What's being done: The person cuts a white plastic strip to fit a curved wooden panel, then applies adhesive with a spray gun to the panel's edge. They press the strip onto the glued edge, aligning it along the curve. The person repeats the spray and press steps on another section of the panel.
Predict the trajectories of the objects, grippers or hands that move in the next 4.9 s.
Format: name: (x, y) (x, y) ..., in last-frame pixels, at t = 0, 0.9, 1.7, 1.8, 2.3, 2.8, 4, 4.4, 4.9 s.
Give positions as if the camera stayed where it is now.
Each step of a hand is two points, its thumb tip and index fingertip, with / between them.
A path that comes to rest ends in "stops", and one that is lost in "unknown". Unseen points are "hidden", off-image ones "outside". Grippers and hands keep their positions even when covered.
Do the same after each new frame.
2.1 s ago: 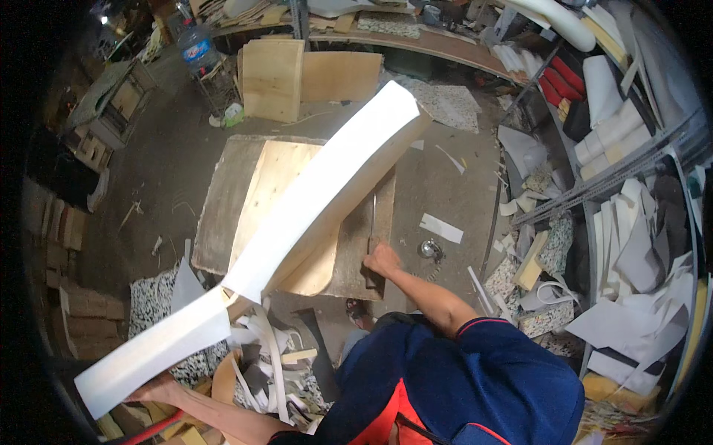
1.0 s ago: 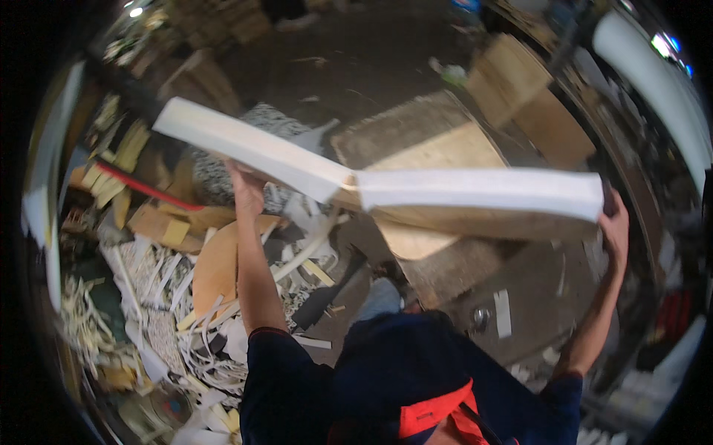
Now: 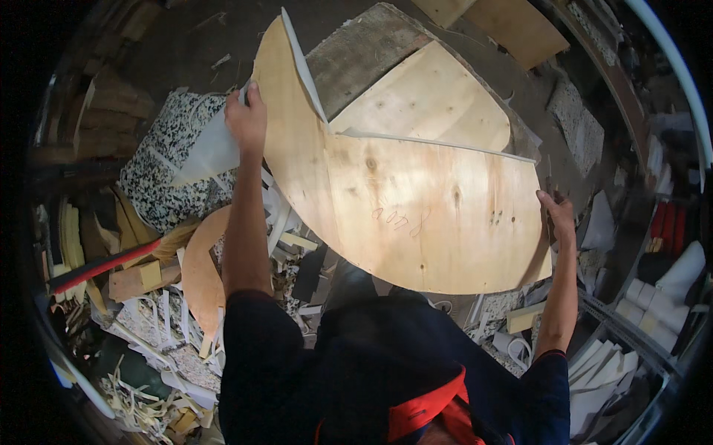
curved foam-edged plywood panel: (384, 200) (431, 212) (420, 213) (421, 211) (444, 208) (459, 205) (431, 206) (452, 202) (408, 200)
long knife with wooden handle: (554, 195) (542, 206) (524, 200) (521, 198) (511, 198) (536, 168) (535, 167) (535, 217) (507, 234)
left hand: (258, 86)/(239, 93) (345, 148)/(344, 134) (376, 170)/(371, 143) (378, 171)/(373, 144) (416, 174)/(418, 162) (499, 171)/(502, 163) (512, 172)/(517, 166) (537, 154)/(519, 152) (526, 158)/(496, 174)
right hand: (540, 193)/(545, 193) (552, 236)/(559, 219) (547, 214)/(550, 195) (545, 213)/(547, 194) (537, 213)/(539, 191) (557, 181)/(558, 162) (558, 178)/(558, 159) (559, 231)/(560, 212) (532, 249)/(536, 229)

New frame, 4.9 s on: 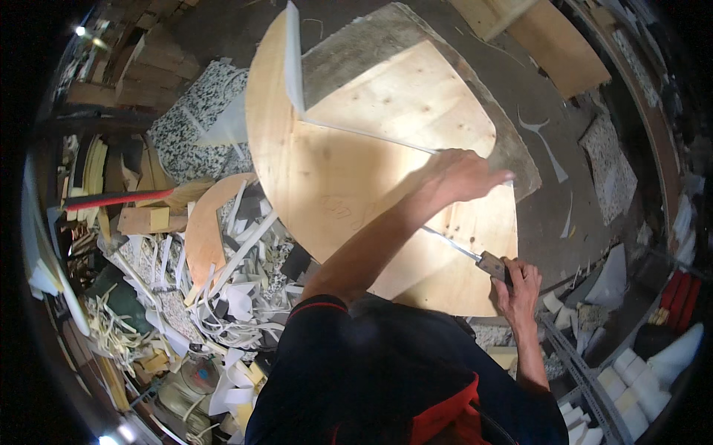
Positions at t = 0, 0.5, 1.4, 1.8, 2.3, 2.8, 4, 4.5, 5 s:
curved foam-edged plywood panel: (362, 195) (364, 201) (347, 197) (347, 196) (355, 192) (360, 194) (337, 190) (348, 191) (316, 181)
long knife with wooden handle: (474, 257) (414, 243) (412, 244) (412, 244) (412, 244) (412, 244) (425, 243) (416, 241) (340, 213)
left hand: (504, 174)/(470, 187) (371, 145)/(349, 136) (330, 163)/(331, 133) (335, 149)/(339, 123) (367, 160)/(370, 127) (372, 170)/(372, 136) (285, 109)/(298, 92) (281, 113)/(295, 111) (257, 83)/(262, 85)
right hand: (497, 282)/(506, 260) (437, 267)/(449, 240) (344, 176)/(365, 128) (326, 177)/(351, 132) (387, 185)/(424, 144) (387, 183)/(424, 146) (442, 278)/(465, 251) (448, 272)/(462, 247) (360, 253)/(374, 231)

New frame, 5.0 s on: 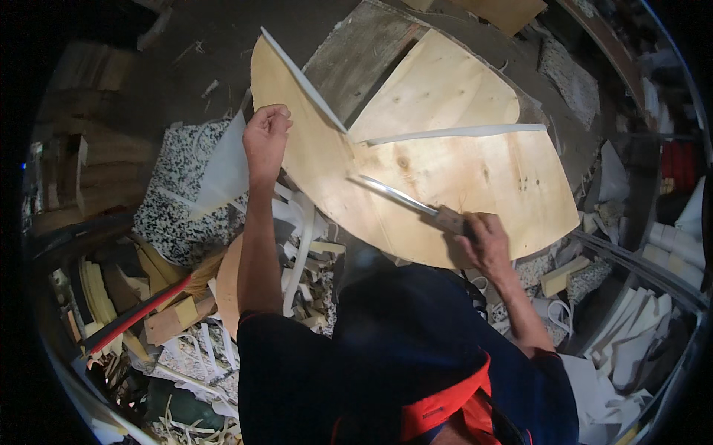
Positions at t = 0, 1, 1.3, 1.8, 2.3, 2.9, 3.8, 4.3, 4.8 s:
curved foam-edged plywood panel: (407, 189) (408, 189) (405, 183) (390, 182) (379, 175) (382, 175) (411, 189) (405, 192) (418, 185)
long knife with wooden handle: (429, 211) (368, 162) (367, 153) (346, 119) (311, 72) (305, 2) (418, 160) (424, 153) (475, 154)
white foam strip with wide end: (303, 81) (298, 80) (300, 76) (302, 76) (296, 83) (300, 122) (369, 218) stops
left hand: (286, 111)/(288, 112) (347, 128)/(343, 141) (346, 126)/(343, 138) (338, 133)/(339, 143) (331, 146)/(324, 163) (326, 188)/(318, 197) (368, 152)/(365, 135) (371, 145)/(370, 141) (369, 154)/(368, 151)
right hand: (461, 238)/(469, 213) (391, 201)/(406, 178) (391, 192)/(406, 170) (368, 151)/(383, 131) (330, 93)/(342, 80) (324, 24)/(339, 18) (447, 183)/(452, 161) (451, 174)/(456, 154) (497, 176)/(503, 158)

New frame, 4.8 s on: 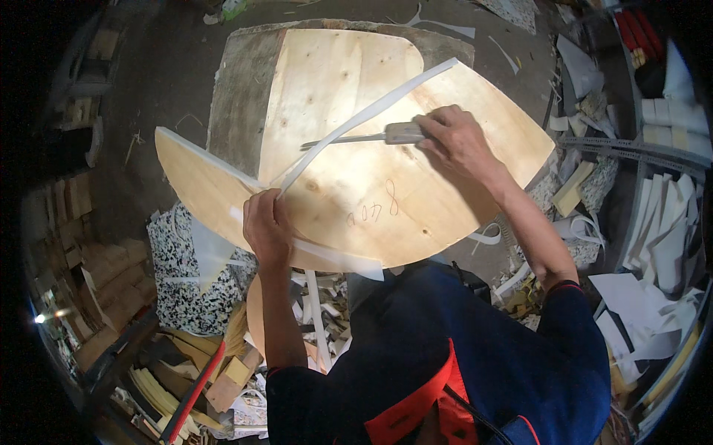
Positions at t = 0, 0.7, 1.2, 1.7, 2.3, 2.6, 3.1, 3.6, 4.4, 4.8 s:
long knife with wooden handle: (379, 137) (419, 106) (448, 93) (483, 84) (488, 121) (469, 81) (480, 117) (466, 121) stops
white foam strip with wide end: (312, 249) (312, 249) (312, 249) (312, 249) (312, 249) (312, 249) (312, 249) (312, 249) (315, 262) (310, 230)
long narrow white foam strip: (359, 118) (358, 120) (369, 115) (373, 121) (389, 129) (432, 131) (242, 273) hidden hidden hidden
left hand: (278, 195)/(276, 192) (266, 211)/(265, 203) (269, 218)/(268, 210) (270, 226)/(268, 216) (291, 227)/(289, 223) (327, 240)/(324, 235) (244, 355)/(232, 357) (276, 270)/(266, 267) (320, 267)/(316, 273) (328, 273)/(316, 266)
right hand: (422, 143)/(418, 121) (459, 114)/(458, 94) (486, 107)/(486, 89) (515, 103)/(517, 86) (520, 143)/(525, 124) (499, 105)/(504, 90) (512, 140)/(516, 120) (398, 213)/(399, 194) (370, 260)/(377, 262) (309, 237)/(306, 220)

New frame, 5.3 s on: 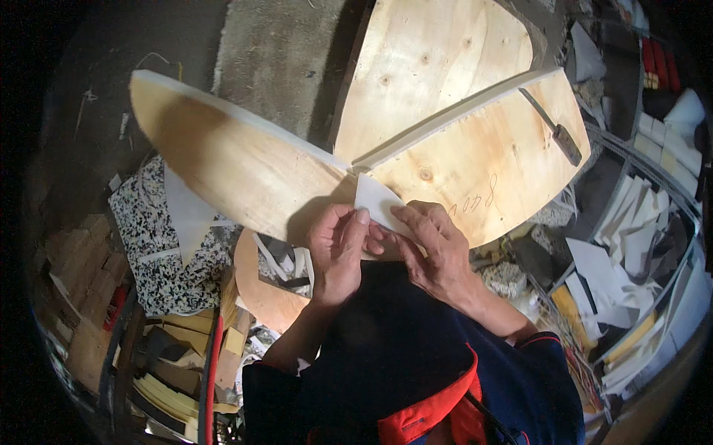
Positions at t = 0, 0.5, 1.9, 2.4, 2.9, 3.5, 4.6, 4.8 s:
white foam strip with wide end: (382, 206) (370, 198) (368, 194) (369, 208) (365, 201) (361, 199) (371, 219) (371, 227)
left hand: (362, 212)/(370, 213) (351, 221)/(353, 218) (356, 215)/(357, 188) (344, 228)/(353, 196) (346, 219)/(351, 193) (350, 211)/(353, 196) (355, 219)/(353, 198) (355, 219)/(355, 197)
right hand: (396, 236)/(395, 198) (394, 228)/(381, 189) (387, 202)/(380, 172) (393, 226)/(376, 186) (387, 222)/(374, 181) (379, 215)/(368, 179) (369, 219)/(360, 168) (372, 230)/(366, 181)

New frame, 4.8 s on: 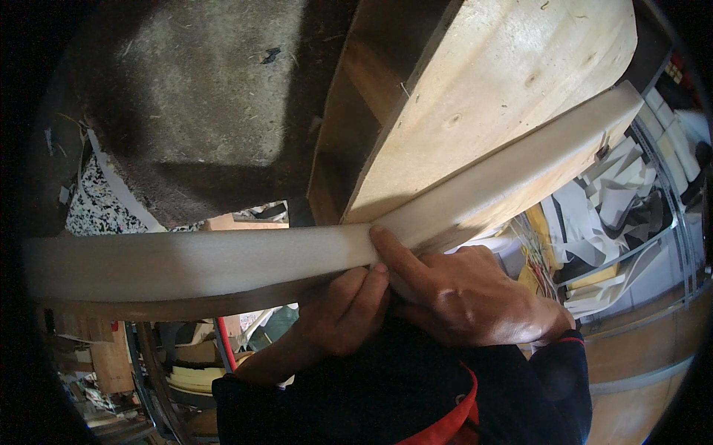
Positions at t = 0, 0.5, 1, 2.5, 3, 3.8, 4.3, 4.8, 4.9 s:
curved foam-edged plywood panel: (423, 236) (423, 236) (423, 236) (423, 236) (459, 206) (468, 218) stops
long knife with wooden handle: (603, 146) (603, 146) (603, 146) (603, 146) (582, 97) (487, 126) (488, 119) (469, 127) (433, 141)
white foam strip with wide end: (399, 283) (411, 276) (392, 262) (429, 285) (429, 285) (433, 275) (432, 280) (426, 288) (426, 289)
left hand: (384, 285)/(386, 275) (379, 280)/(385, 271) (380, 318)/(366, 315) (342, 323)/(346, 272) (352, 247)/(348, 200) (451, 245)/(431, 242) (455, 256)/(442, 259) (449, 265)/(436, 269) (448, 266)/(438, 271)
right hand: (408, 305)/(390, 228) (431, 324)/(399, 222) (417, 310)/(400, 219) (606, 207)/(627, 146) (590, 129)/(606, 118) (528, 150)/(536, 143) (545, 148)/(544, 138) (533, 154)/(532, 142) (506, 163)/(498, 153)

